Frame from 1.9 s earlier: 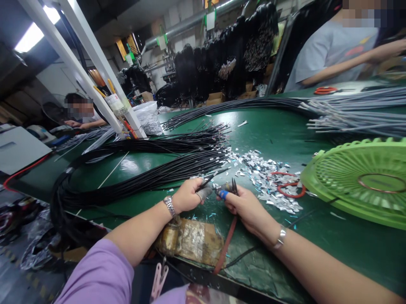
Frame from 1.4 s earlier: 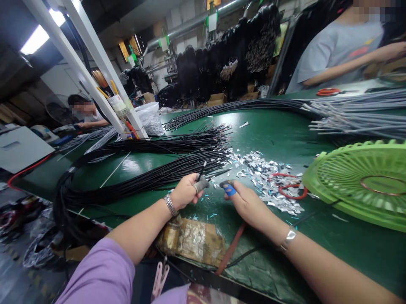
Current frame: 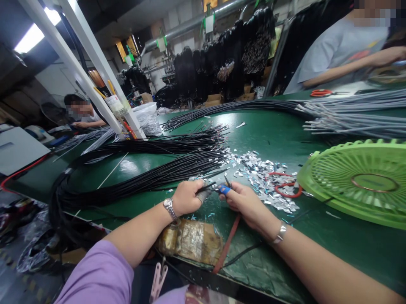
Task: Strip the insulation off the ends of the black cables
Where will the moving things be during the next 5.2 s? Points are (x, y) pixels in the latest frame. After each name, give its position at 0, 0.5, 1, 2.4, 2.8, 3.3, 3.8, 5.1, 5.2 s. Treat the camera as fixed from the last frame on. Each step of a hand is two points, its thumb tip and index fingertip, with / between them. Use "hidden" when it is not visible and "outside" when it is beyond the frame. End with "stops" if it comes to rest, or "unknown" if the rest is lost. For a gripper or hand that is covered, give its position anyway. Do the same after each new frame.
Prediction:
black cable: (204, 187) (206, 185) (199, 178) (199, 179) (204, 189) (203, 184) stops
small black snips with red strap: (228, 183) (227, 186) (224, 185) (229, 184) (227, 191) (231, 193) (229, 193) (236, 190) (239, 188)
left hand: (210, 191)/(205, 196) (215, 193)/(208, 195) (213, 182)/(205, 187) (214, 187)/(203, 190) (212, 198)/(204, 201) (216, 197)/(205, 197) (216, 197)/(207, 198) (207, 191)/(203, 194) (212, 190)/(206, 196)
right hand: (216, 186)/(220, 194) (212, 192)/(218, 194) (223, 184)/(220, 197) (216, 191)/(213, 186) (217, 195)/(220, 200) (221, 195)/(216, 188) (218, 196)/(218, 193) (216, 200)/(221, 195) (218, 192)/(222, 191)

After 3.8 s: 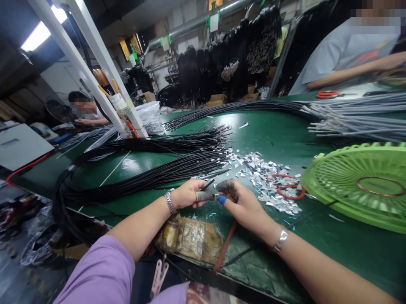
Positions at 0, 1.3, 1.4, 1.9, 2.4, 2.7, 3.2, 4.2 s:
black cable: (206, 185) (205, 185) (206, 185) (207, 187) (206, 183) (200, 178) stops
small black snips with red strap: (231, 193) (238, 190) (241, 188) (231, 188) (229, 190) (229, 190) (219, 189) (219, 189)
left hand: (218, 197)/(209, 197) (209, 191)/(205, 194) (213, 189)/(207, 195) (209, 193)/(208, 191) (219, 190)/(208, 196) (213, 185)/(205, 188) (209, 185)/(204, 187) (213, 185)/(206, 191)

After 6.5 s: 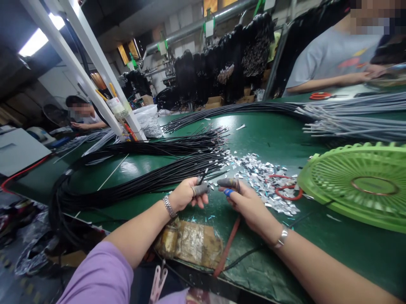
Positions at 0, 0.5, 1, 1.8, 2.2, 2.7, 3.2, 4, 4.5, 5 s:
black cable: (201, 180) (205, 188) (204, 192) (210, 192) (204, 186) (205, 187) (207, 190) (199, 183) (201, 186) (198, 182)
small black snips with red strap: (236, 187) (230, 189) (231, 190) (231, 190) (233, 193) (236, 190) (234, 192) (223, 192) (222, 195) (219, 194)
left hand: (213, 186)/(205, 190) (206, 194)/(205, 191) (211, 197)/(204, 200) (211, 198)/(208, 199) (217, 194)/(208, 199) (219, 198)/(210, 202) (221, 199)/(210, 202) (215, 188)/(206, 192) (216, 190)/(207, 195) (215, 184)/(205, 192)
right hand: (222, 188)/(220, 185) (216, 192)/(222, 198) (222, 194)/(227, 201) (217, 194)/(225, 199) (217, 191)/(221, 191) (218, 199)/(223, 196) (219, 196)/(224, 197) (218, 195)/(220, 198) (217, 197)/(220, 203) (215, 197)/(218, 203)

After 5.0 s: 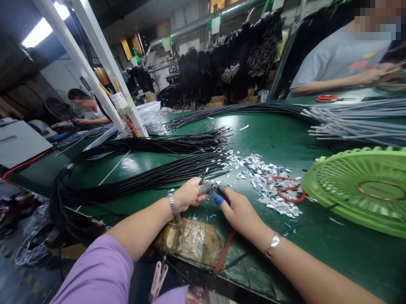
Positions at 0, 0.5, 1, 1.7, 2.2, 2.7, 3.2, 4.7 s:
left hand: (218, 183)/(207, 190) (216, 180)/(205, 188) (219, 185)/(208, 188) (219, 186)/(209, 189) (222, 193)/(212, 196) (218, 193)/(212, 198) (220, 194)/(212, 197) (220, 190)/(209, 193)

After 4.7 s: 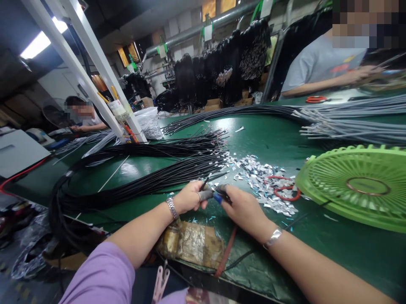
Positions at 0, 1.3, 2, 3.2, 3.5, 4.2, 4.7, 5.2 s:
small black snips with red strap: (223, 195) (227, 199) (246, 180) (240, 185) (237, 188) (235, 188) (235, 191) (239, 187)
left hand: (218, 192)/(208, 196) (218, 201)/(208, 202) (216, 194)/(210, 200) stops
right hand: (224, 197)/(221, 199) (224, 202)/(227, 207) (235, 181)/(241, 185) (222, 187)/(225, 191) (220, 187)/(222, 195) (219, 189)/(220, 195) (214, 196)/(221, 196) (222, 191)/(223, 191)

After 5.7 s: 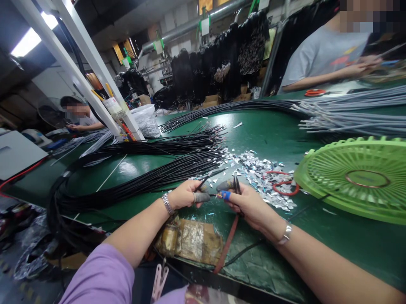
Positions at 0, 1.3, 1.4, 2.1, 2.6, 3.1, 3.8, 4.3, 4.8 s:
black cable: (201, 185) (202, 185) (203, 185) (202, 183) (198, 183) (203, 183) (198, 180) (153, 175) outside
small black snips with red strap: (237, 186) (231, 191) (232, 189) (232, 188) (228, 186) (230, 190) (233, 184) (225, 188) hidden
left hand: (216, 198)/(206, 198) (216, 193)/(207, 196) (216, 195)/(207, 198) (211, 193)/(207, 197) (211, 190)/(204, 193) (216, 194)/(205, 198) (209, 189)/(203, 193) (176, 181)/(167, 181) outside
right hand: (216, 193)/(223, 191) (215, 191)/(217, 183) (216, 187)/(218, 182) (216, 192)/(214, 193) (214, 186)/(212, 188) (215, 192)/(219, 197) (217, 194)/(215, 193) (216, 196)/(212, 195) unknown

